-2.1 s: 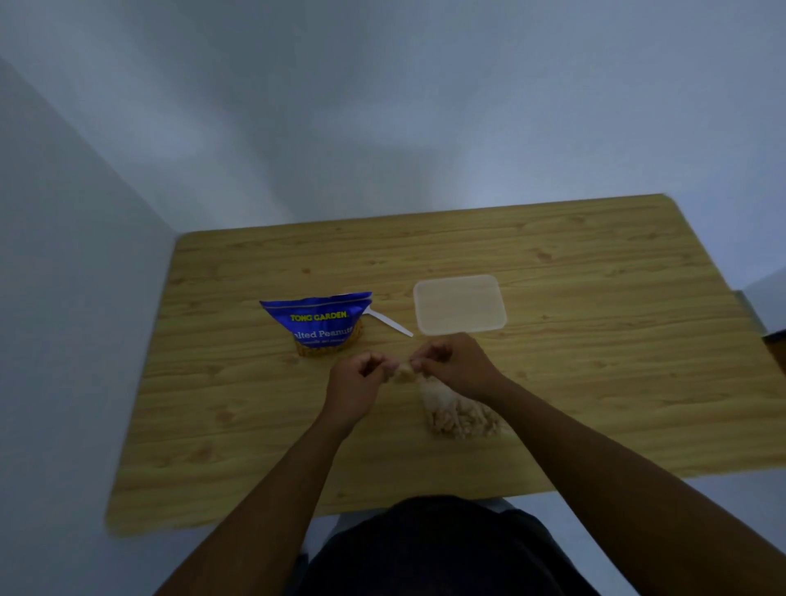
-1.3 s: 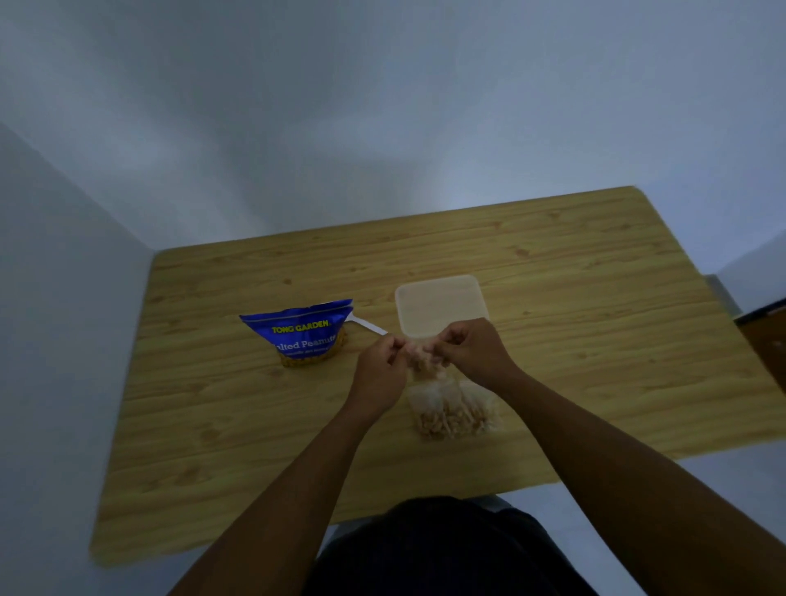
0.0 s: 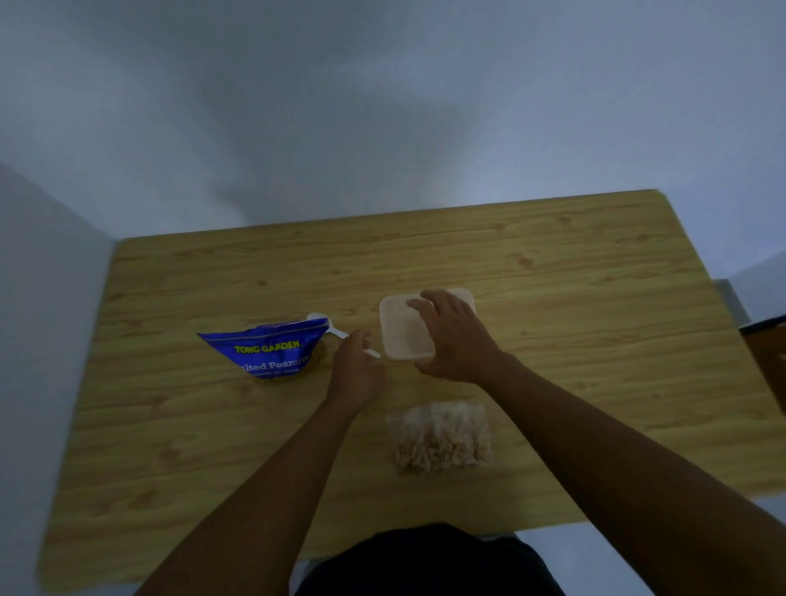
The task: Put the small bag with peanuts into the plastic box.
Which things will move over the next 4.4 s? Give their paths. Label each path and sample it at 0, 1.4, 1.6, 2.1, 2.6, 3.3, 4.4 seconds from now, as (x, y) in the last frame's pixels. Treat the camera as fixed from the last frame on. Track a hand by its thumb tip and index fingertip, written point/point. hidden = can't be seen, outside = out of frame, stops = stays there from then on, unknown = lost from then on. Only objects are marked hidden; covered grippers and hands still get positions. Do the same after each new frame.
translucent plastic lid: (425, 323) (514, 334) (519, 350) (515, 359) stops
small clear bag of peanuts: (430, 433) (430, 433) (430, 433) (430, 433) (419, 438) (410, 445) (407, 337)
small clear bag of peanuts: hidden hidden hidden hidden hidden (458, 443) (440, 332)
left hand: (374, 360)/(369, 333) (377, 334)/(376, 319) (373, 336)/(371, 322) (377, 387)/(381, 381) (397, 427)/(398, 418) (393, 433)/(399, 439) (397, 310)/(405, 315)
right hand: (417, 367)/(415, 302) (487, 334)/(527, 315) (486, 356)/(533, 336) (492, 365)/(502, 351) (453, 423)/(457, 410) (468, 421)/(456, 418) (446, 311)/(435, 316)

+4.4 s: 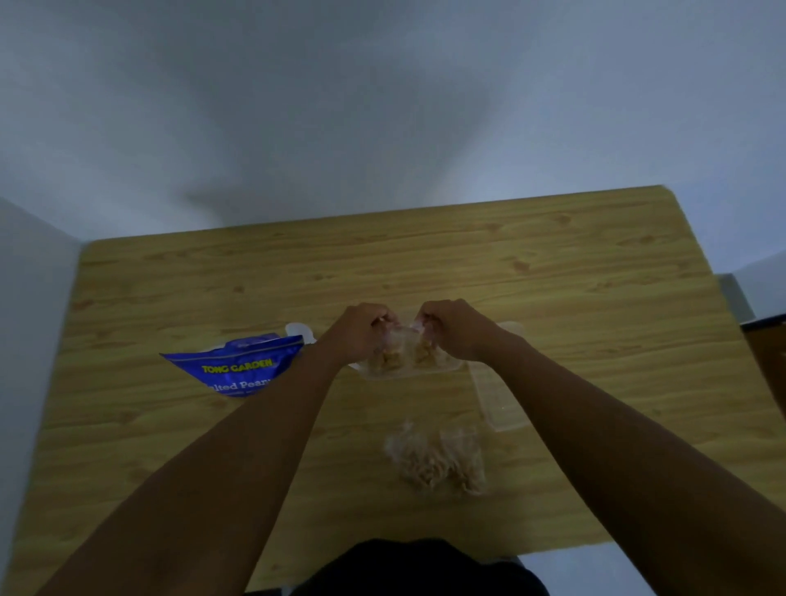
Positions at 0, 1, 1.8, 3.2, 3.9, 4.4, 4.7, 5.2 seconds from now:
small clear bag of peanuts: (418, 457) (418, 457) (416, 461) (382, 344) (400, 343) hidden hidden hidden
small clear bag of peanuts: (464, 461) (464, 461) (463, 451) (419, 339) (430, 347) hidden hidden hidden
left hand: (380, 322)/(389, 327) (396, 436)/(386, 425) (386, 442)/(392, 446) (386, 317)/(373, 324) (392, 326)/(398, 305) (385, 350)/(383, 335) (385, 349)/(388, 335) (406, 382)/(414, 368)
right hand: (432, 323)/(422, 328) (448, 449)/(440, 429) (479, 451)/(463, 440) (441, 330)/(430, 333) (426, 322)/(422, 298) (440, 354)/(423, 344) (445, 348)/(434, 332) (464, 405)/(532, 357)

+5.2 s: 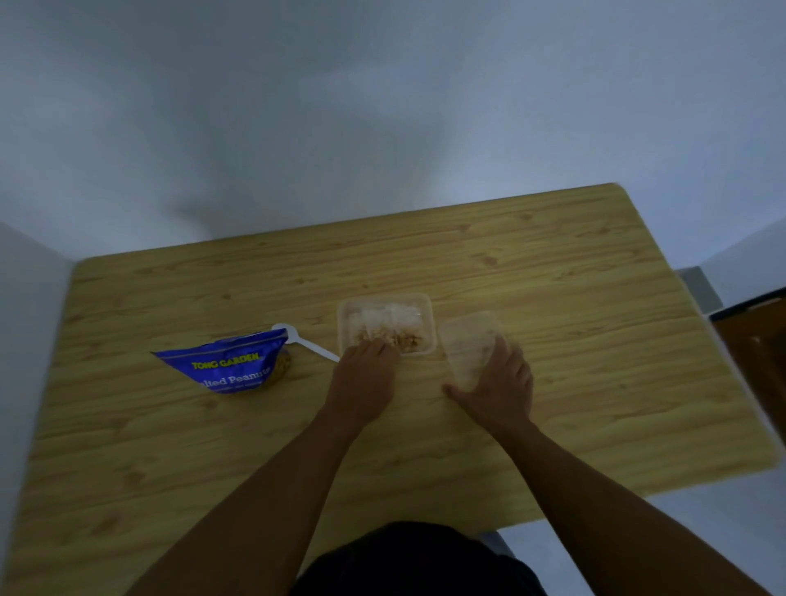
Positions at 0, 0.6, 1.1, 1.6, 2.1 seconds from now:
translucent plastic lid: (475, 353) (456, 318) (379, 335) stops
left hand: (385, 367)/(394, 356) (335, 379)/(336, 349) (329, 363)/(323, 341) (341, 355)/(339, 342) (340, 359)/(344, 346)
right hand: (443, 389)/(503, 340) (442, 365)/(484, 301) (401, 376)/(376, 305) (407, 371)/(376, 305) (408, 371)/(373, 308)

